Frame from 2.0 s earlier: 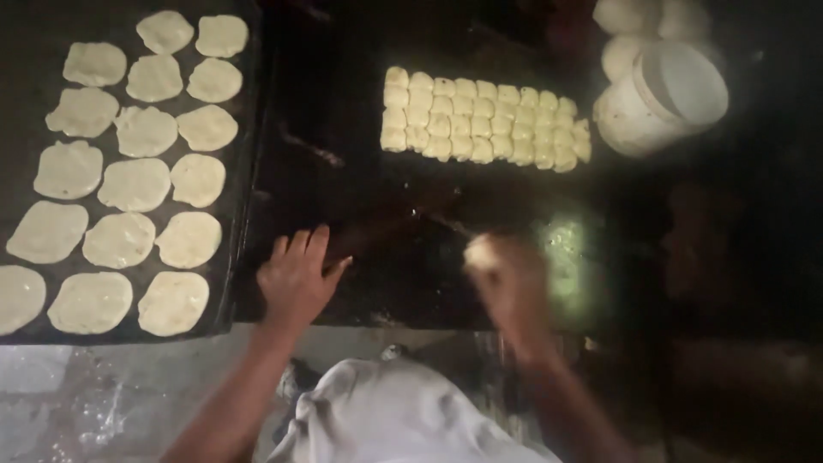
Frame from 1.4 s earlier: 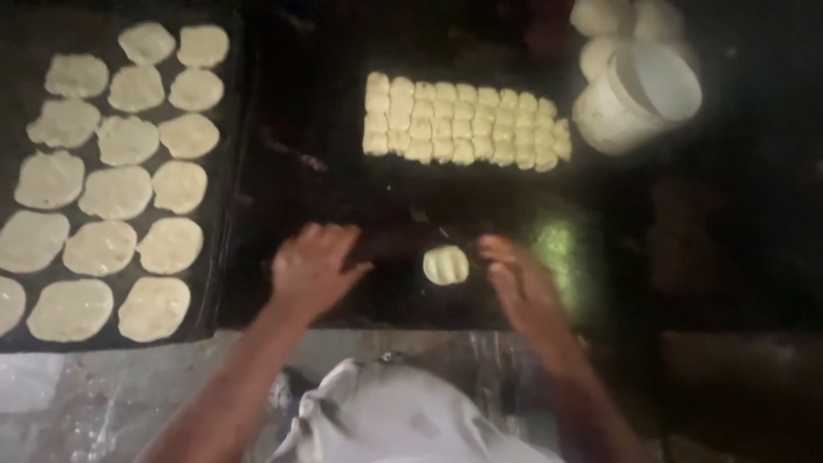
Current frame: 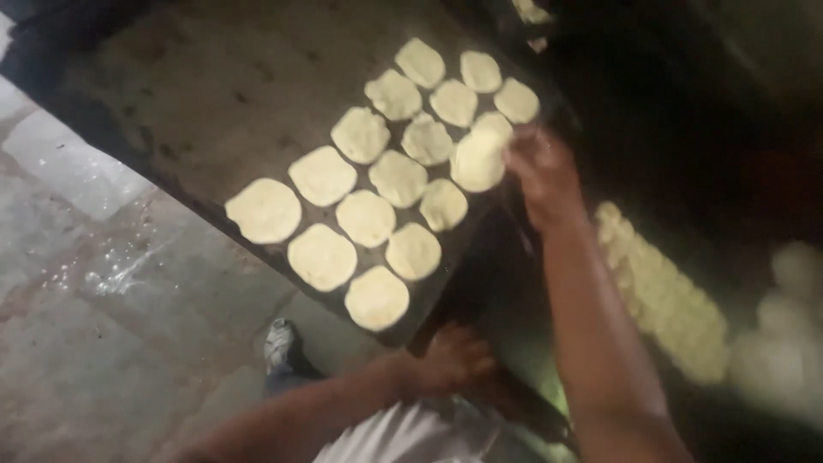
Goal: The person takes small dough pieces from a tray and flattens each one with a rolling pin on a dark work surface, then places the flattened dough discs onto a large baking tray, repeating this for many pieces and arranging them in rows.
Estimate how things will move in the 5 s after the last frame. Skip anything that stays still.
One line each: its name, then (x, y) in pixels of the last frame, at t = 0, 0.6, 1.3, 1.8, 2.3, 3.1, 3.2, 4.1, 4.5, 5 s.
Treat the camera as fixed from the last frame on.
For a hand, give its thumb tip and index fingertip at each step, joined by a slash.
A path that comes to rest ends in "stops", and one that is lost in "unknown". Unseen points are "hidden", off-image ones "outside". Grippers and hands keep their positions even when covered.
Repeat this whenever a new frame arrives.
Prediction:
dark wooden rolling pin: (514, 391) (516, 397) (519, 404) (523, 332) (534, 365) (521, 408) (514, 428) hidden hidden (524, 403)
pale dough piece: (480, 157) (418, 52) (436, 53) stops
pale dough piece: hidden hidden (578, 273) (560, 388) (567, 405) (551, 382) (548, 385) (220, 186) stops
left hand: (479, 377)/(489, 366) (491, 402)/(488, 390) (481, 378)/(491, 366) (496, 346)/(496, 311) (510, 361)/(519, 321) (471, 392)/(514, 371) (458, 400)/(506, 380) (523, 373)/(526, 354) (490, 376)/(496, 360) (475, 382)/(499, 353)
right hand: (509, 157)/(515, 146) (435, 13)/(425, 7) (578, 283)/(581, 255) (578, 412)/(591, 385) (591, 438)/(593, 414) (570, 392)/(584, 375) (564, 395)/(573, 384) (221, 226)/(197, 197) (278, 205)/(258, 172) (613, 290)/(615, 276)

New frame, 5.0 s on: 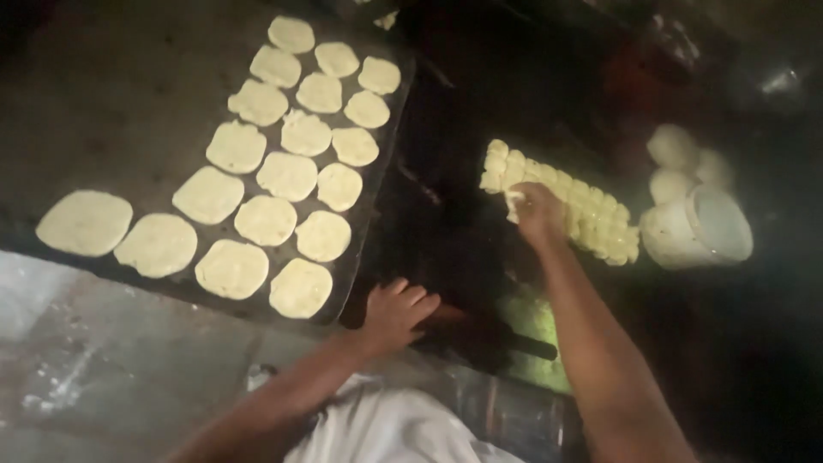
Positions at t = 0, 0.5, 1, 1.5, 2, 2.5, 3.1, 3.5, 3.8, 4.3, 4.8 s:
dark wooden rolling pin: (469, 328) (462, 260) (513, 283) (490, 331) (464, 341) (463, 334) (461, 324) (455, 270) (471, 260) (516, 280) (491, 357)
pale dough piece: (514, 206) (519, 306) (517, 308) (509, 303) (414, 272) (142, 175) stops
pale dough piece: (548, 210) (548, 210) (548, 210) (548, 210) hidden hidden (520, 197) (520, 307) (532, 311) (522, 313) (515, 315)
left hand: (423, 327)/(434, 294) (440, 285)/(428, 250) (485, 286)/(475, 260) (446, 323)/(468, 291) (416, 316)/(428, 303) (427, 319)/(430, 305) (428, 320)/(434, 293) (432, 293)/(421, 259) (444, 281)/(435, 248) (495, 278)/(483, 249) (441, 348)/(468, 317)
right hand: (516, 202)/(515, 189) (500, 334)/(519, 295) (586, 291)/(584, 286) (533, 310)/(535, 298) (423, 256)/(419, 243) (183, 234)/(150, 232) (527, 202)/(522, 193) (533, 315)/(535, 282) (507, 347)/(530, 304) (587, 292)/(584, 284) (525, 315)/(534, 301)

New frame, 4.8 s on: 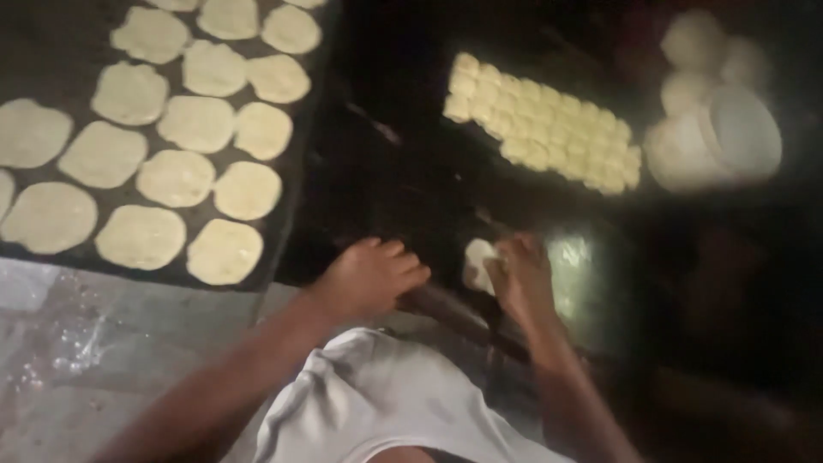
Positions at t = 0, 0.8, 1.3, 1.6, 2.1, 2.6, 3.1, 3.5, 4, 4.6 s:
dark wooden rolling pin: (450, 310) (445, 301) (442, 296) (428, 278) (406, 219) (477, 231) (452, 283) (436, 301) (432, 295) (428, 299)
pale dough piece: (481, 264) (22, 110) (55, 83) stops
pale dough piece: hidden hidden hidden (524, 144) (471, 256) (469, 253) (469, 253) (462, 247) (42, 26) (78, 28)
left hand: (396, 304)/(423, 270) (419, 266)/(420, 243) (408, 285)/(408, 275) (391, 290)/(389, 248) (384, 244)/(365, 210) (442, 236)/(428, 205) (402, 288)/(417, 246) (391, 296)/(404, 268) (420, 297)/(420, 276) (388, 291)/(392, 271)
right hand: (493, 262)/(503, 246) (34, 126)/(8, 116) (463, 172)/(454, 159) (530, 150)/(518, 134) (469, 287)/(481, 249) (563, 234)/(560, 228) (511, 262)/(513, 253) (469, 234)/(467, 226) (71, 58)/(25, 48) (496, 170)/(486, 157)

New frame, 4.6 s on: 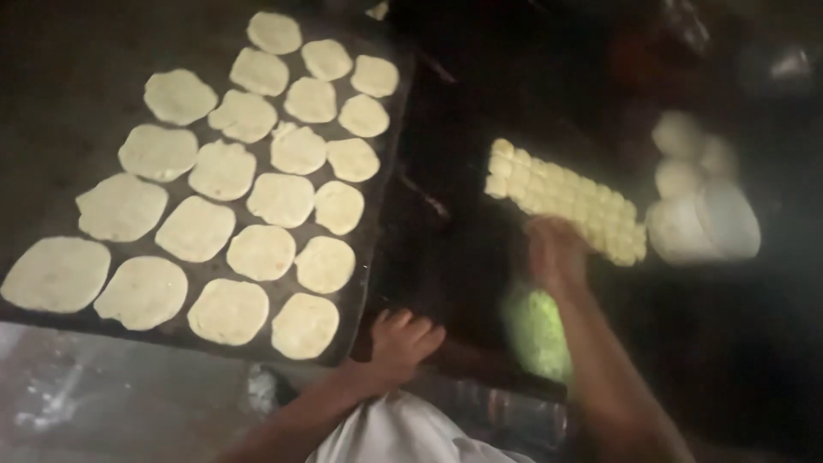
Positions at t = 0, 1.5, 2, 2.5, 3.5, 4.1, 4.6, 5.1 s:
dark wooden rolling pin: (473, 361) (510, 307) (475, 363) (476, 351) (457, 330) (476, 263) (520, 261) (502, 354)
pale dough piece: (574, 227) (574, 227) (514, 319) (220, 75) (203, 54) stops
pale dough piece: hidden (567, 225) (567, 225) (569, 231) (574, 243) (533, 314) (530, 308) (532, 315)
left hand: (433, 352)/(438, 332) (493, 309)/(486, 268) (418, 355)/(444, 326) (449, 348)/(454, 333) (436, 334)/(434, 299) (452, 286)/(437, 258) (496, 268)/(476, 249) (466, 345)/(487, 315)
right hand: (530, 241)/(521, 228) (590, 305)/(588, 297) (524, 311)/(529, 300) (233, 84)/(229, 68) (577, 247)/(579, 232) (504, 355)/(524, 311) (585, 269)/(583, 263) (545, 315)/(553, 295)

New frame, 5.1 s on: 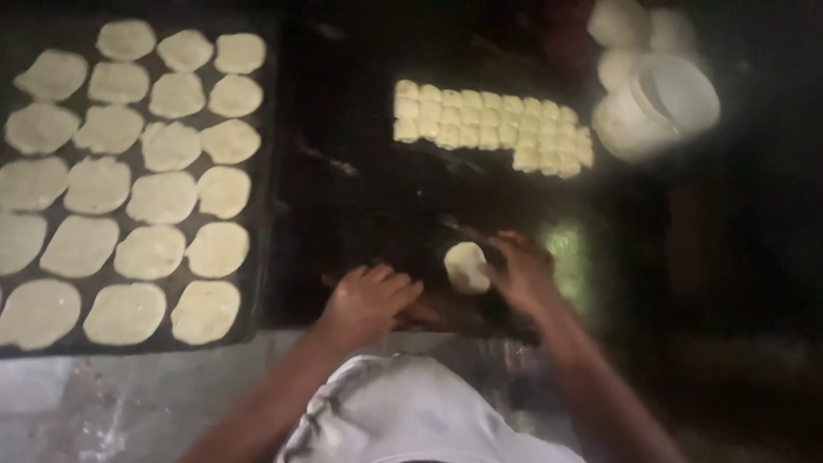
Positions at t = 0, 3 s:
pale dough piece: (467, 266) (19, 34)
left hand: (400, 311)/(413, 277) (378, 367)/(373, 353)
right hand: (491, 264)/(495, 241) (246, 109)/(229, 110)

